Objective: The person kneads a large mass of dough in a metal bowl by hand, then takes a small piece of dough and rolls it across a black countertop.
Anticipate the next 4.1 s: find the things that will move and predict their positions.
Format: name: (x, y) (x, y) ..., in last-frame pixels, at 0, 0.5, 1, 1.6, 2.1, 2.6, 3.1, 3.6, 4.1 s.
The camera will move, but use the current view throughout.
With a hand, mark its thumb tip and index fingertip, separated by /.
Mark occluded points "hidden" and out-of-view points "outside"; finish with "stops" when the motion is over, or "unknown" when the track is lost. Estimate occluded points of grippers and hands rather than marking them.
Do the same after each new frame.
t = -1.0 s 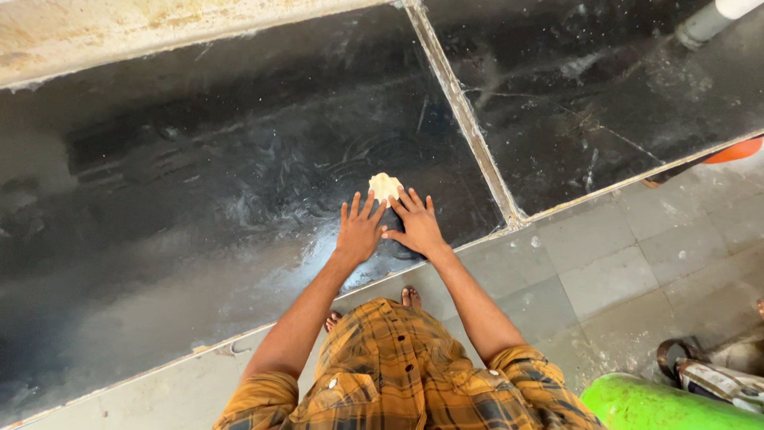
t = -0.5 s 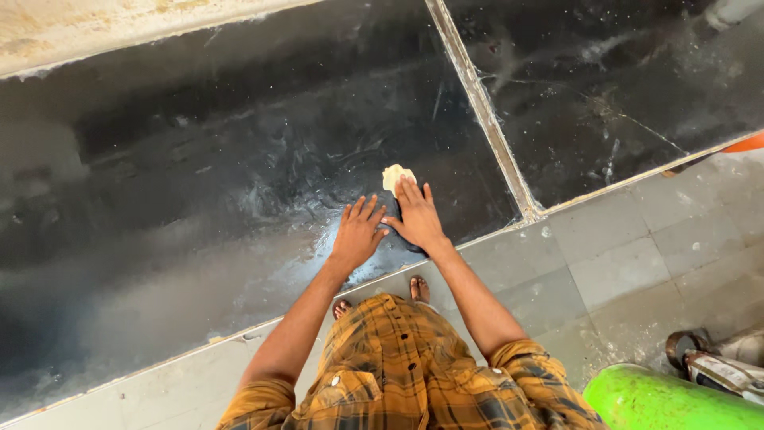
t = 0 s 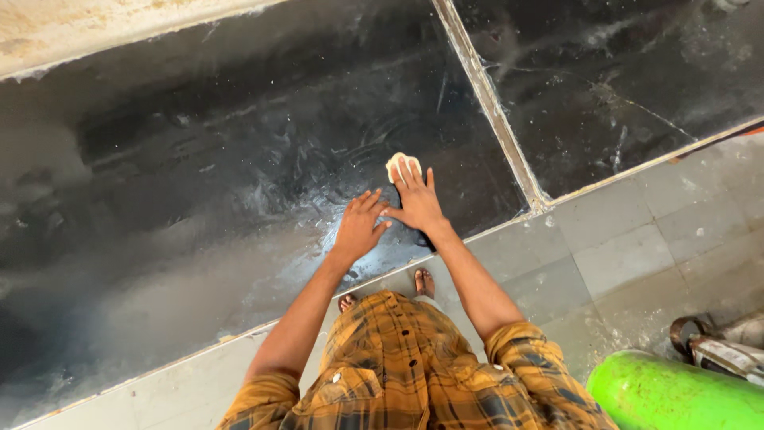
small piece of pale dough: (403, 168) (399, 158) (401, 165) (404, 166) (400, 169) (408, 174) (402, 171) (399, 187) (377, 263)
left hand: (389, 223)/(386, 201) (388, 219)/(383, 196) (407, 204)/(397, 170) (410, 207)/(402, 172) (411, 212)/(400, 178) (392, 172)/(389, 163) (399, 175)/(392, 165) (399, 185)/(393, 178) (365, 249)/(370, 239)
right hand: (384, 211)/(394, 165) (382, 208)/(390, 152) (400, 206)/(406, 158) (403, 216)/(419, 165) (402, 153)/(398, 151) (409, 186)/(410, 183) (412, 172)/(414, 164) (403, 183)/(402, 178) (374, 259)/(372, 254)

